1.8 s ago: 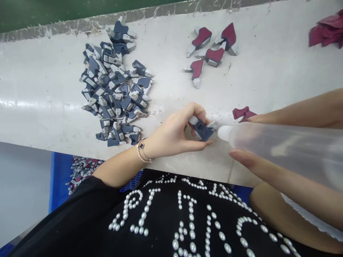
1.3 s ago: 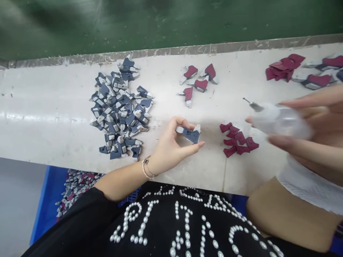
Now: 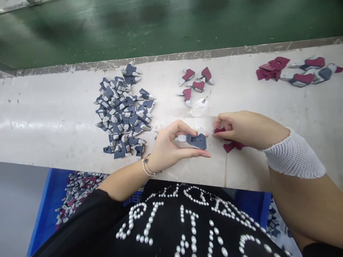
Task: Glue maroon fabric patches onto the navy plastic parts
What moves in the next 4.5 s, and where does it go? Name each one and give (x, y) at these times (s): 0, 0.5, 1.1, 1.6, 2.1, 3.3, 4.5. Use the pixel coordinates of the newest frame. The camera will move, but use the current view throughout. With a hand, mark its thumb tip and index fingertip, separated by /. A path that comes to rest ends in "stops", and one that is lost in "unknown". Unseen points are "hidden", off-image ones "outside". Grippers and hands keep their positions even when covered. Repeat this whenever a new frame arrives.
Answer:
navy and grey plastic part: (196, 141) (195, 132) (200, 134) (201, 135) (200, 136) (203, 138) (204, 139)
maroon fabric patch: (219, 131) (222, 130) (226, 142) (209, 143) (203, 137) (204, 139) (204, 142)
left hand: (211, 159)/(194, 137) (206, 144)/(194, 129) (207, 147)/(198, 133) (204, 142)/(202, 133) (208, 145)/(203, 136) (208, 149)/(206, 135) (209, 154)/(202, 139)
right hand: (214, 133)/(219, 133) (219, 135)/(223, 134) (222, 148)/(225, 142) (213, 144)/(211, 144) (206, 136)/(215, 144) (208, 133)/(202, 136) (212, 147)/(209, 144)

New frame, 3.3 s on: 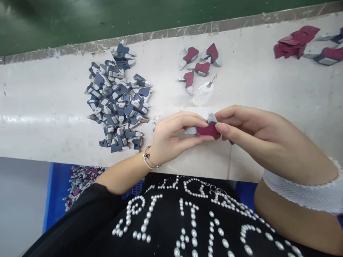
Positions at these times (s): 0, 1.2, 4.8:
clear plastic glue bottle: (203, 94) (203, 94) outside
navy and grey plastic part: (207, 129) (208, 131) (210, 74)
maroon fabric patch: (208, 131) (208, 135) (211, 72)
left hand: (212, 142)/(210, 126) (214, 148)/(206, 131) (166, 113)/(168, 104)
right hand: (214, 124)/(206, 127) (217, 140)/(214, 137) unknown

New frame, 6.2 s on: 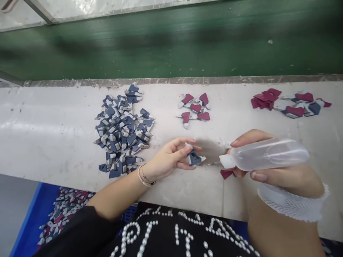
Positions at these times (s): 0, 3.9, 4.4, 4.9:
clear plastic glue bottle: (265, 155) (246, 173) (253, 158) (260, 143)
left hand: (195, 150)/(195, 144) (204, 175)/(198, 151) (206, 178)/(200, 153) (201, 178)/(190, 151)
right hand: (244, 171)/(234, 146) (227, 175)/(230, 162) unknown

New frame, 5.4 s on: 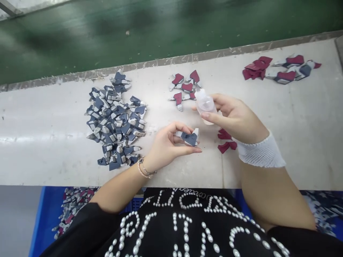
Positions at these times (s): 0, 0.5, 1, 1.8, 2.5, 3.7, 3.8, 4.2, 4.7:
clear plastic glue bottle: (206, 106) (203, 117) stops
navy and grey plastic part: (190, 138) (196, 141) (196, 140) (194, 138) (195, 138) (197, 143) (197, 143) (198, 145) (199, 147)
maroon fabric patch: hidden (225, 136) (227, 144) (196, 141) (196, 138) (199, 145) (198, 145) (199, 148) (200, 150)
left hand: (202, 153)/(189, 135) (202, 153)/(196, 139) (205, 153)/(195, 138) (201, 147)/(196, 140) (199, 147)/(193, 138) (201, 157)/(197, 143) (201, 157)/(197, 143) (203, 161)/(199, 147) (203, 162)/(200, 149)
right hand: (199, 115)/(196, 105) (213, 132)/(218, 123) (220, 144)/(224, 146) (201, 139)/(206, 144) (193, 144)/(194, 129) (201, 137)/(203, 143) (201, 137)/(202, 143) (205, 142)/(203, 145) (206, 144)/(205, 147)

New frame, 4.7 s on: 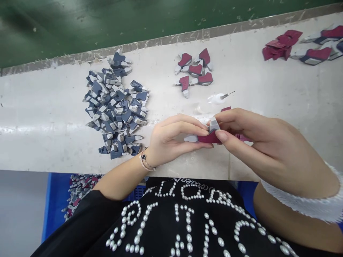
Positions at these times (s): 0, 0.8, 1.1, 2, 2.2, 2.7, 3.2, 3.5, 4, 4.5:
navy and grey plastic part: (208, 134) (209, 135) (210, 136) (209, 134) (207, 132) (203, 125) (207, 134) (208, 137) (206, 131) (210, 133)
maroon fabric patch: (209, 138) (210, 139) (211, 139) (210, 137) (208, 134) (204, 128) hidden hidden hidden hidden
left hand: (211, 152)/(210, 137) (213, 152)/(211, 138) (213, 153)/(212, 138) (212, 149)/(212, 136) (211, 147)/(209, 133) (207, 134)/(203, 121) (212, 145)/(209, 136) (212, 144)/(209, 139) (209, 138)/(203, 137) (214, 143)/(205, 141)
right hand: (217, 131)/(215, 135) (217, 132)/(217, 135) (218, 133)/(217, 137) (216, 129)/(218, 136) (213, 125)/(218, 136) (210, 130)/(202, 124) (221, 141)/(205, 136) (216, 142)/(207, 140) (211, 132)/(212, 140) (209, 134)/(209, 144)

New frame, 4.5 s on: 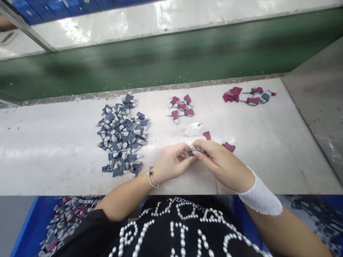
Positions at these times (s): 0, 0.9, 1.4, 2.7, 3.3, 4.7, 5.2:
clear plastic glue bottle: (193, 130) (187, 126) (195, 119) (231, 143) (233, 142) (220, 148) (216, 150)
navy and grey plastic part: (195, 150) (202, 113) stops
navy and grey plastic part: hidden hidden (163, 130) (181, 140) (175, 141) (188, 147) (187, 147)
right hand: (192, 150)/(194, 158) (191, 125)/(189, 122) (204, 117)/(196, 113) (230, 158)/(216, 142) (229, 159)/(215, 141) (195, 149)/(204, 146) (194, 152)/(204, 150)

